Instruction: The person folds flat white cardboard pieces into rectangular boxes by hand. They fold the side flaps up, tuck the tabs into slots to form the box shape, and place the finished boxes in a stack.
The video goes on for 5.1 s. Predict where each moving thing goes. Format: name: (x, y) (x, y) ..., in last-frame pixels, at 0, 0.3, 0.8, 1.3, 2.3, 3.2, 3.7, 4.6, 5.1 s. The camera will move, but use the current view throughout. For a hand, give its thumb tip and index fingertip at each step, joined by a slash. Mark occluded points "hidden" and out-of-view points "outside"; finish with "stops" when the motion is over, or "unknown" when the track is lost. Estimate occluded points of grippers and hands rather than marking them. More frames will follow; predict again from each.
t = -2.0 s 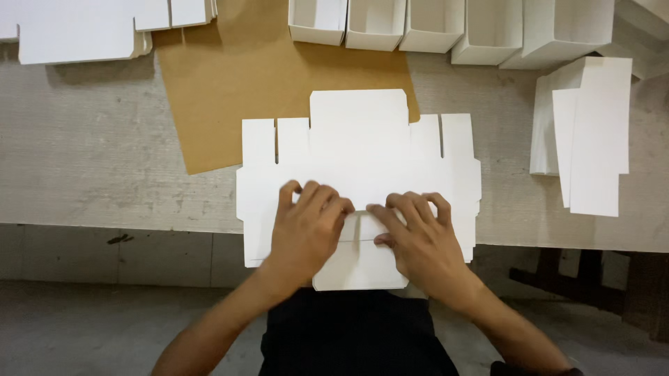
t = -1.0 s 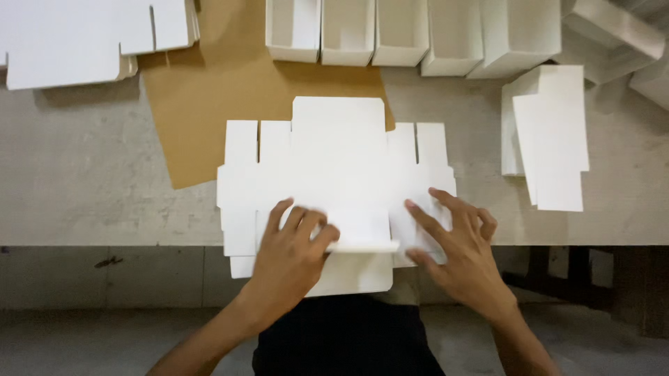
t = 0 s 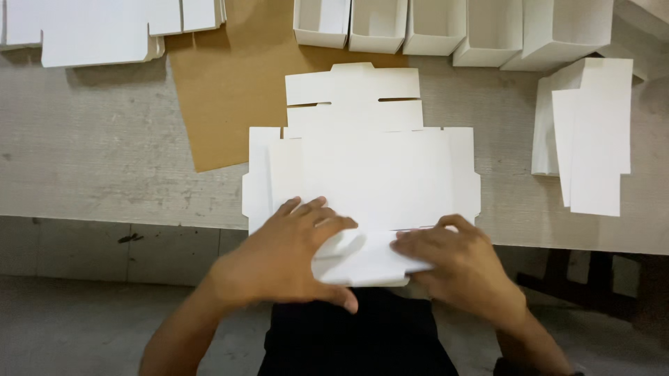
white cardboard box blank: (359, 181) (357, 179) (356, 182) (365, 168) (362, 170) (364, 169) (361, 171) (381, 185) (382, 185)
left hand: (354, 315)/(354, 225) (326, 199)/(342, 151) (338, 223)/(341, 177) (338, 198)/(338, 210) (348, 238)/(351, 214) (336, 241)/(347, 229) (342, 247)/(354, 223) (337, 296)/(339, 196) (334, 253)/(337, 210)
right hand: (410, 273)/(395, 247) (381, 197)/(397, 150) (346, 238)/(352, 179) (400, 212)/(397, 198) (373, 251)/(385, 197) (350, 259)/(356, 222) (450, 244)/(425, 204) (430, 256)/(402, 221) (425, 226)/(406, 216)

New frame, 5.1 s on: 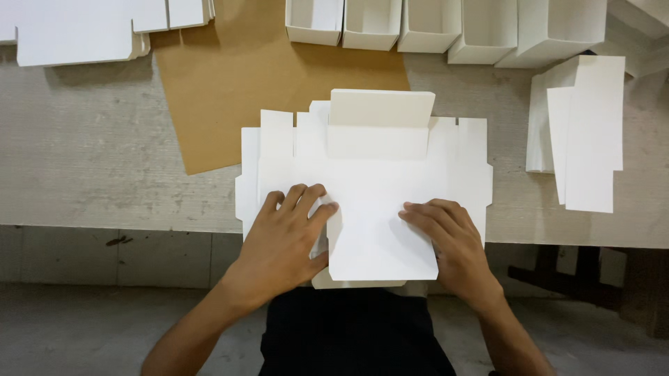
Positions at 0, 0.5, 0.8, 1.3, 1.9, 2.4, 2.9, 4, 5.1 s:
white cardboard box blank: (376, 186) (378, 181) (377, 180) (375, 180) (377, 179) (383, 166) (378, 168) stops
left hand: (328, 255)/(332, 212) (336, 202)/(325, 184) (335, 201)/(330, 144) (336, 202)/(327, 147) (339, 202)/(328, 137) (331, 198)/(336, 202) (332, 234)/(333, 224) (350, 213)/(358, 187) (360, 221)/(358, 199)
right hand: (420, 226)/(401, 216) (402, 192)/(455, 139) (376, 199)/(389, 171) (399, 214)/(434, 180) (364, 208)/(398, 177) (418, 222)/(410, 201) (415, 234)/(409, 228) (403, 225)/(414, 175) (416, 223)/(421, 200)

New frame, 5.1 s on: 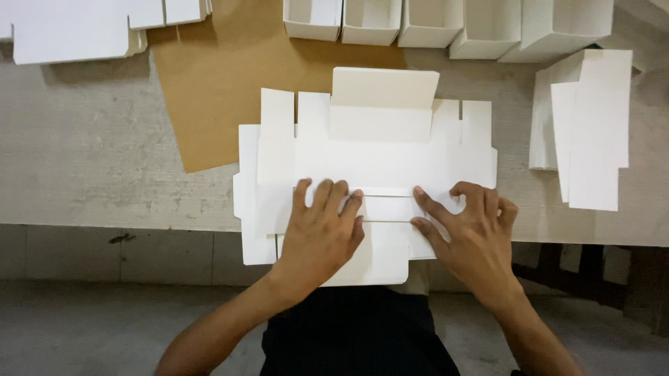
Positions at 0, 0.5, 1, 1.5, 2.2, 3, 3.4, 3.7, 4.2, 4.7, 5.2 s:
white cardboard box blank: (378, 166) (369, 169) (385, 159) (351, 175) (351, 171) (349, 171) (352, 164) stops
left hand: (360, 219)/(358, 196) (307, 207)/(338, 219) (285, 163)/(280, 164) (348, 314)/(345, 229) (335, 257)/(328, 233) (334, 205)/(327, 146) (330, 195)/(330, 205) (347, 239)/(325, 237) (339, 228)/(342, 197) (342, 230)/(341, 217) (340, 242)/(345, 221)
right hand: (417, 221)/(422, 198) (493, 229)/(487, 172) (493, 283)/(488, 265) (399, 291)/(399, 284) (413, 257)/(402, 226) (353, 224)/(364, 156) (378, 216)/(379, 173) (365, 240)/(368, 223) (355, 249)/(360, 184) (364, 243)/(361, 215) (356, 252)/(361, 216)

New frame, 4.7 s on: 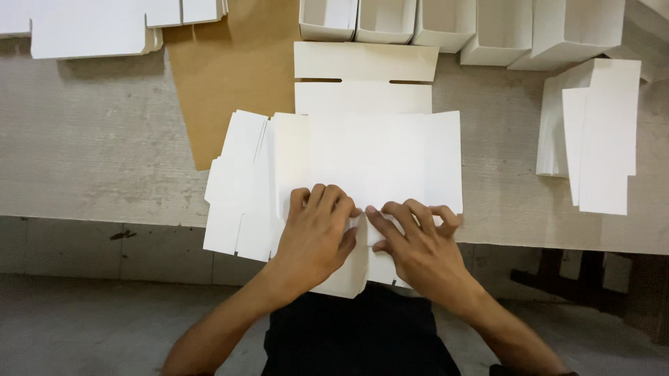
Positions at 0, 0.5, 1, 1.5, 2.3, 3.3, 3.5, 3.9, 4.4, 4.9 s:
white cardboard box blank: (364, 164) (367, 165) (370, 166) (358, 165) (337, 200) (340, 202) (341, 200) (341, 203) (344, 202) (350, 208)
left hand: (352, 231)/(351, 218) (350, 243)/(356, 222) (342, 243)/(360, 246) (345, 209)/(346, 192) (294, 241)/(295, 262) (280, 200)/(293, 215) (271, 201)/(295, 210) (291, 191)/(299, 206) (302, 198)/(309, 205) (297, 259)/(312, 223)
right hand: (374, 244)/(371, 216) (365, 253)/(372, 218) (492, 225)/(483, 194) (387, 236)/(381, 222) (490, 174)/(499, 135) (481, 191)/(483, 165) (472, 203)/(469, 171) (427, 201)/(391, 199) (414, 194)/(387, 203) (416, 217)/(403, 214)

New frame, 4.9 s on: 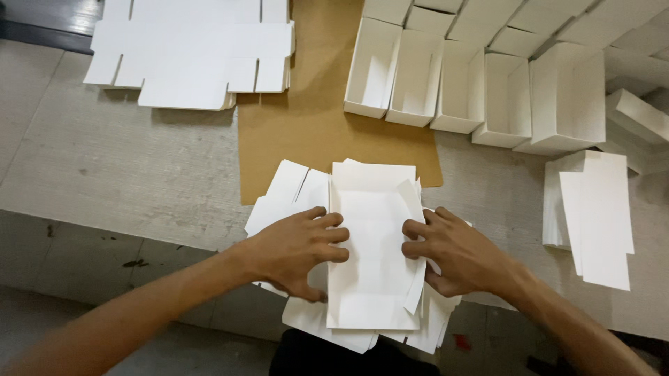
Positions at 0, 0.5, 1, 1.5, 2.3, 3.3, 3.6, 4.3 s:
white cardboard box blank: (372, 253) (372, 248) (374, 242) (377, 237) (378, 235) (376, 244) (376, 245) (378, 233)
left hand: (320, 293)/(337, 262) (346, 261)/(332, 257) (344, 262)/(347, 256) (345, 263)/(353, 260) (347, 260)/(356, 257) (311, 269)/(359, 264) (314, 302)/(362, 266) (352, 267)/(327, 268)
right hand: (431, 269)/(419, 264) (398, 278)/(422, 270) (417, 266)/(400, 257) (420, 259)/(403, 262) (420, 258)/(404, 256) (417, 309)/(404, 264) (422, 301)/(404, 261) (420, 270)/(423, 234)

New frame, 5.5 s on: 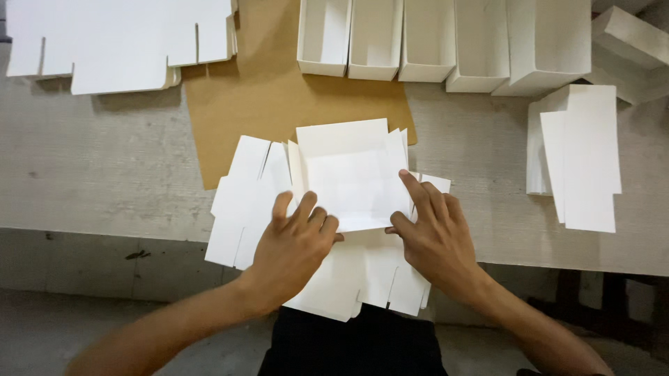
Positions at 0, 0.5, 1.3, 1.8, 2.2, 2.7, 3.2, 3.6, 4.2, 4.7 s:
left hand: (339, 234)/(323, 228) (323, 229)/(307, 234) (299, 231)/(295, 227) (333, 239)/(333, 241) (333, 242)/(329, 240) (329, 249)/(327, 238) (346, 279)/(340, 244) (362, 261)/(344, 246) (356, 273)/(333, 261) (257, 199)/(292, 175)
right hand: (386, 226)/(401, 221) (369, 239)/(389, 232) (375, 239)/(391, 232) (350, 270)/(360, 248) (347, 271)/(358, 253) (366, 264)/(370, 251) (364, 254)/(367, 250) (365, 250)/(368, 244) (375, 243)/(381, 228) (369, 308)/(362, 292)

